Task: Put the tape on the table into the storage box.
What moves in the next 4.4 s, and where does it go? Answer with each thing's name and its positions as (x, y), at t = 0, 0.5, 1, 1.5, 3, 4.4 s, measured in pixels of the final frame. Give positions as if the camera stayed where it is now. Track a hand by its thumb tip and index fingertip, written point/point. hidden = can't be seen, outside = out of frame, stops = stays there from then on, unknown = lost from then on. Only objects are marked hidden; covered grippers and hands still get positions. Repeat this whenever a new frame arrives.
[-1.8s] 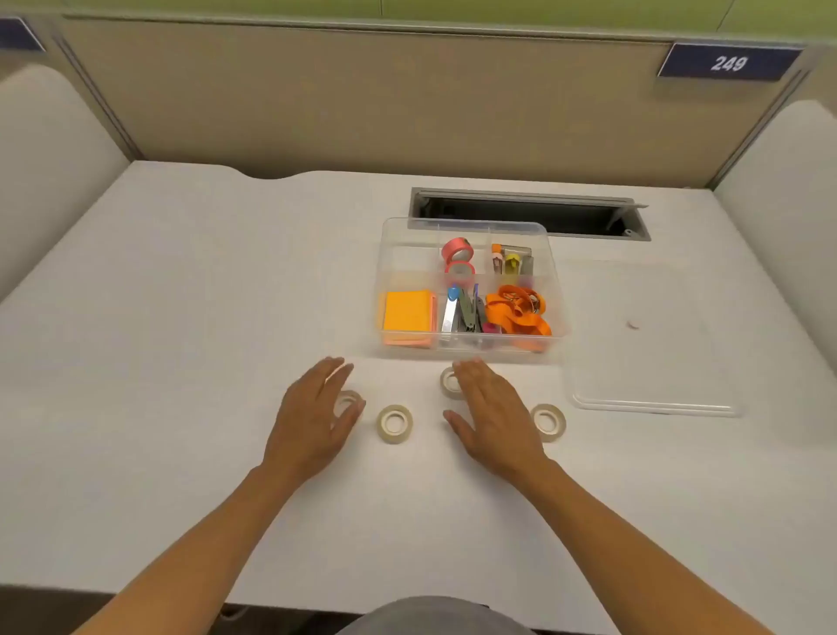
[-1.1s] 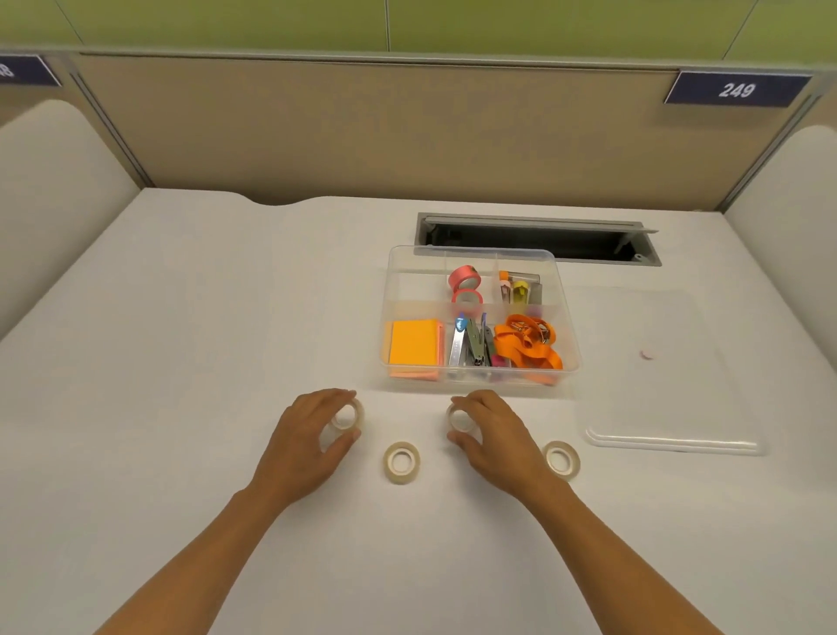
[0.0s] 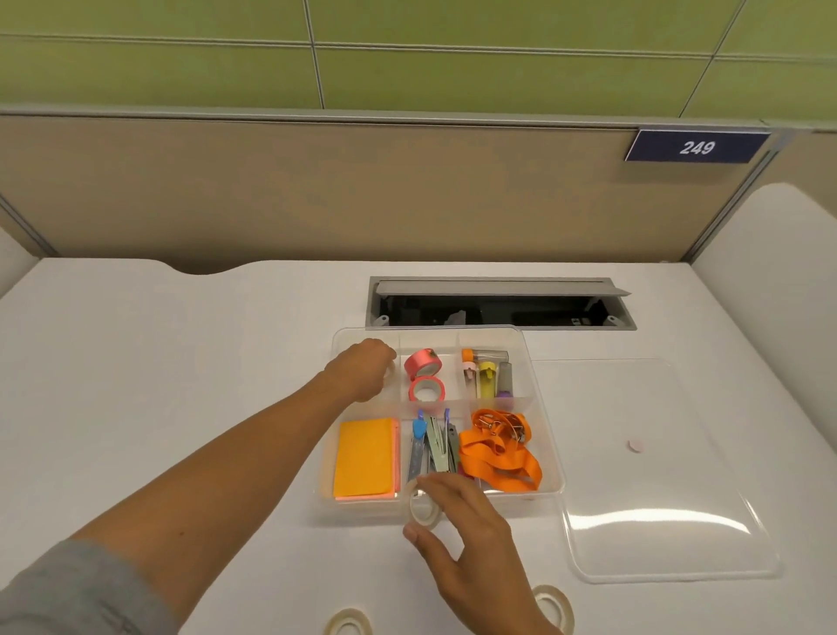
clear tape roll: (390, 369) (370, 374) stops
clear tape roll: (424, 507) (415, 466) (384, 361) hidden (374, 371) (366, 361)
left hand: (384, 379)/(392, 350) (319, 361)/(317, 347) (299, 446)/(292, 416) (299, 447)/(291, 418) (299, 446)/(291, 419) (294, 540)/(293, 504)
right hand: (405, 532)/(411, 482) (395, 485)/(400, 443) (377, 371)/(375, 344) (372, 365)/(367, 353) (375, 372)/(357, 359) (534, 553)/(539, 521)

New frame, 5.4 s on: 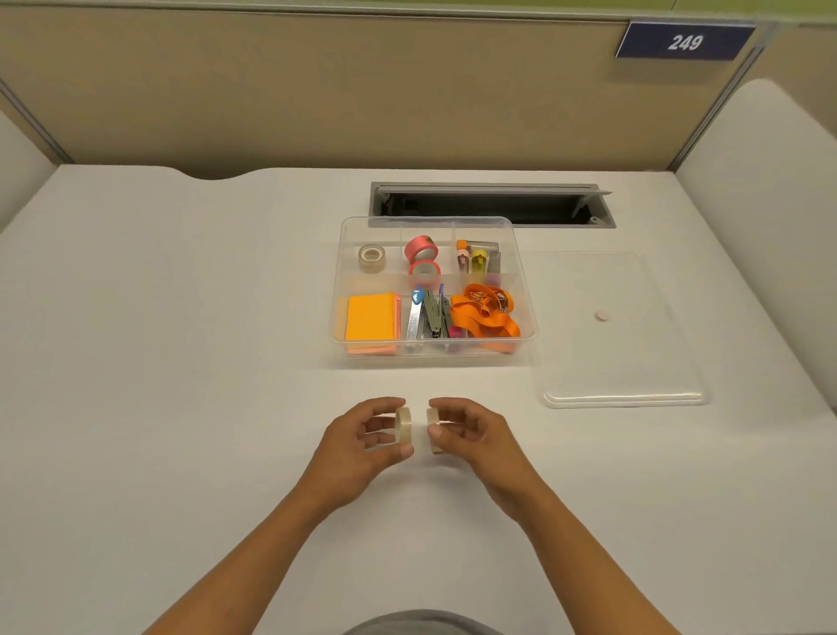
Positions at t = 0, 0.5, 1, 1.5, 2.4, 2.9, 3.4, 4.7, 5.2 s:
clear tape roll: (403, 427) (404, 414) (399, 349) (370, 251) hidden hidden hidden hidden hidden
clear tape roll: (433, 428) (413, 412) (408, 346) (374, 246) (366, 268) stops
left hand: (412, 450)/(406, 403) (412, 438)/(405, 392) (324, 354)/(325, 347) (312, 330)/(307, 318) (319, 326)/(314, 312) stops
right hand: (428, 429)/(430, 404) (404, 421)/(409, 392) (397, 361)/(402, 327) (359, 255)/(371, 236) (364, 272)/(360, 260) (357, 273)/(356, 260) (367, 272)/(360, 264) (363, 267)/(372, 245) (363, 270)/(373, 247)

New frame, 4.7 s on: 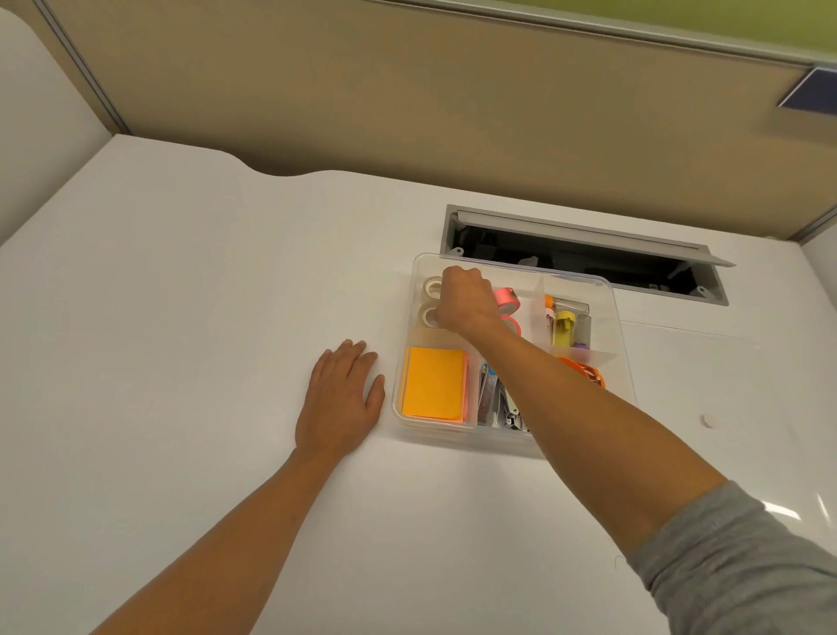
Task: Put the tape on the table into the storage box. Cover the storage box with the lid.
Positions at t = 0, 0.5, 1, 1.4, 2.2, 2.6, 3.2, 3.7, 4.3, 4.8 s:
clear plastic lid: (713, 426) (713, 426) (713, 426) (713, 426) (706, 437) (716, 430) (734, 242) (515, 321) (506, 343) (514, 346)
left hand: (375, 379)/(369, 357) (375, 378)/(369, 356) (395, 379)/(389, 356) (365, 374)/(371, 363) (409, 381)/(399, 354) (406, 386)/(400, 357) (377, 327)/(385, 331) (371, 308)/(394, 300) (393, 342)/(402, 331) (410, 340)/(404, 325)
right hand: (432, 313)/(445, 288) (431, 315)/(446, 290) (542, 288)/(545, 289) (714, 420)/(719, 418) (773, 556)/(823, 573) (777, 532)/(781, 526) (836, 402)/outside (674, 399)/(677, 372) (670, 419)/(647, 389) (647, 404)/(651, 384)

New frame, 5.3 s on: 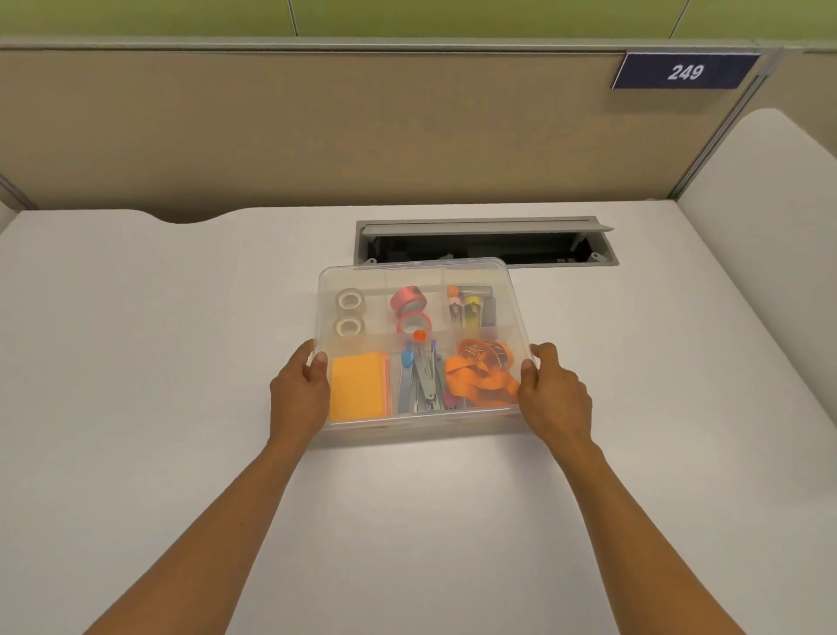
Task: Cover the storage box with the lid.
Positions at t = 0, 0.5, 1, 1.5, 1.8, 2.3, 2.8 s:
left hand: (317, 353)/(315, 340) (319, 352)/(312, 340) (373, 295)/(340, 267) (381, 302)/(348, 269) (380, 303)/(346, 270) (366, 291)/(331, 256) (360, 347)/(324, 299)
right hand: (531, 362)/(536, 352) (535, 348)/(538, 344) (467, 290)/(482, 261) (458, 298)/(485, 266) (458, 299)/(485, 267) (474, 286)/(486, 274) (441, 340)/(474, 292)

